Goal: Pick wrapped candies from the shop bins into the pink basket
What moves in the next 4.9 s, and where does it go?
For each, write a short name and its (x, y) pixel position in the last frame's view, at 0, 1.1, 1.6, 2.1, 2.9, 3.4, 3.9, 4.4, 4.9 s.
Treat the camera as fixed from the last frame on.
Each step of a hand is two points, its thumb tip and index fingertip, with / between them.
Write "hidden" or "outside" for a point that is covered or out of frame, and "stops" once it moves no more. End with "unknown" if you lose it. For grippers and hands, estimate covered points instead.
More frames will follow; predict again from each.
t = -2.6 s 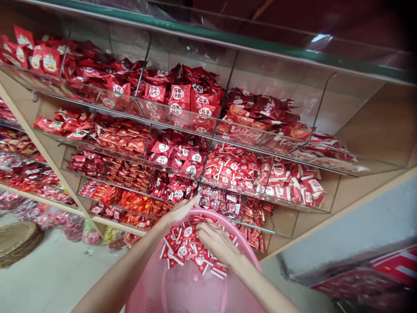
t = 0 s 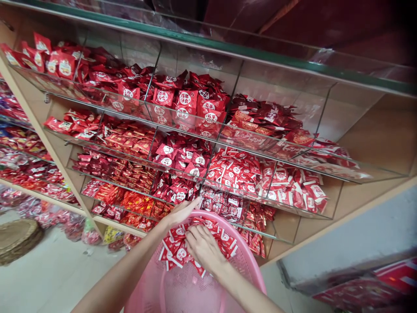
pink plastic basket: (195, 278) (196, 274) (207, 273) (227, 284) (220, 287) (227, 281) (232, 273) (230, 272) (229, 274)
left hand: (199, 199)/(200, 214) (197, 197)/(199, 212) (209, 199)/(208, 212) (203, 218)/(198, 222) (224, 215)/(217, 227) (224, 220)/(220, 229) (226, 222)/(224, 228) (223, 217)/(216, 226) (220, 217)/(213, 225)
right hand: (188, 241)/(186, 237) (214, 248)/(212, 231) unknown

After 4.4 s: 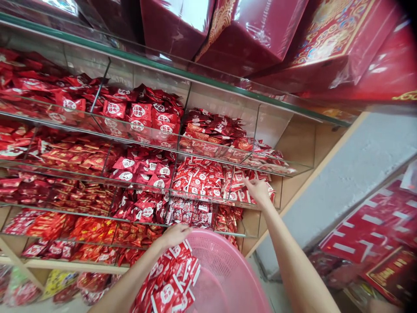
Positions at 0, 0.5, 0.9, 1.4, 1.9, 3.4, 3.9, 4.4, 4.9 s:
pink plastic basket: (201, 285) (199, 289) (198, 305) (191, 305) (192, 307) (194, 292) (195, 305) (192, 307) (191, 306)
red candy packet with white ends: hidden hidden (220, 234) (203, 268) hidden (196, 272) stops
red candy packet with white ends: hidden hidden hidden hidden hidden (255, 190) (210, 266) (195, 292) (191, 290)
left hand: (192, 228)/(187, 238) (189, 228)/(183, 239) (190, 229)/(185, 241) (186, 231)/(182, 241) (185, 233)/(180, 243) (184, 230)/(178, 240) (185, 230)/(180, 241) (182, 231)/(178, 242) (182, 233)/(177, 242)
right hand: (243, 178)/(246, 185) (252, 176)/(255, 183) (233, 231)/(234, 235) (204, 259)/(212, 262) unknown

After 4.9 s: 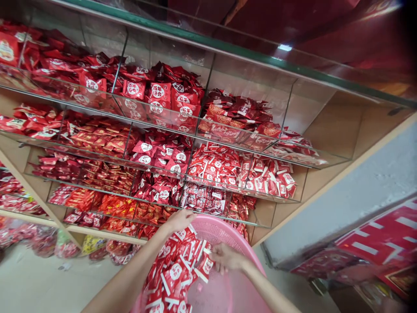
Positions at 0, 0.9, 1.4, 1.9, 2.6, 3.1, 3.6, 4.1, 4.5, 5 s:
pink plastic basket: (205, 278) (205, 268) (206, 271) (206, 271) (205, 277) (205, 280) (200, 276) (205, 273) stops
red candy packet with white ends: hidden hidden hidden (259, 180) (286, 180) (216, 246) (212, 241) (208, 237) stops
right hand: (207, 255)/(213, 263) (254, 184)/(257, 184) (256, 184)/(256, 190) (256, 181)/(257, 186) (280, 186)/(282, 190) (217, 233)/(222, 238) unknown

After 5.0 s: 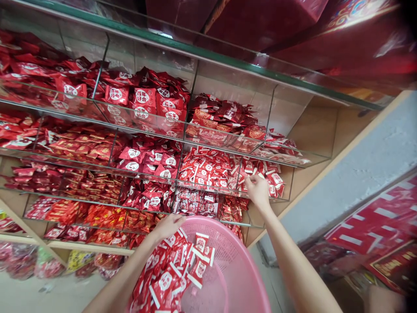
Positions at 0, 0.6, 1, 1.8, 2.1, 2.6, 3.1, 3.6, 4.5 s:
red candy packet with white ends: (251, 178) (225, 221) (203, 237) (192, 235) stops
red candy packet with white ends: hidden hidden hidden hidden hidden (245, 178) (272, 180) (213, 249) (211, 253)
right hand: (247, 176)/(246, 183) (237, 223)/(237, 231) (213, 231)/(215, 240) (202, 222)/(202, 223) (232, 192)/(233, 200) (241, 177)/(240, 182) (263, 179)/(262, 183) (217, 238)/(221, 245) (219, 244)/(216, 241)

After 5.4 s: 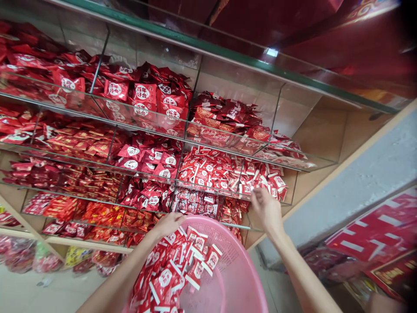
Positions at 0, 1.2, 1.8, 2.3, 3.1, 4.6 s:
pink plastic basket: (196, 280) (194, 287) (192, 292) (191, 291) (192, 291) (191, 297)
red candy packet with white ends: hidden (253, 204) (206, 251) stops
red candy packet with white ends: hidden hidden hidden hidden (275, 186) (286, 191)
left hand: (187, 216)/(184, 226) (185, 218)/(183, 226) (182, 220)/(179, 227) stops
right hand: (252, 194)/(251, 192) (265, 203)/(265, 202) (212, 239)/(209, 242) (208, 228)/(202, 227) (267, 189)/(273, 187) (296, 189)/(296, 190)

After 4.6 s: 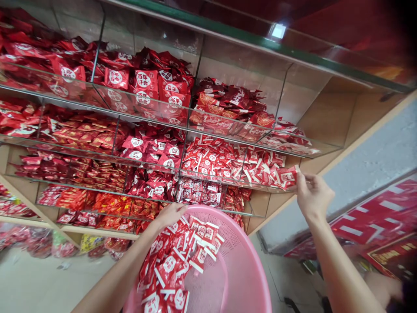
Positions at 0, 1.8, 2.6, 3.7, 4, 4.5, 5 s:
red candy packet with white ends: (288, 177) (194, 249) stops
red candy packet with white ends: hidden (284, 181) (279, 185) (210, 233) stops
right hand: (299, 174)/(298, 176) (283, 183)/(288, 188) (276, 189)/(274, 195) (205, 227)/(205, 239) (243, 196)/(243, 199) (260, 178)/(275, 176) unknown

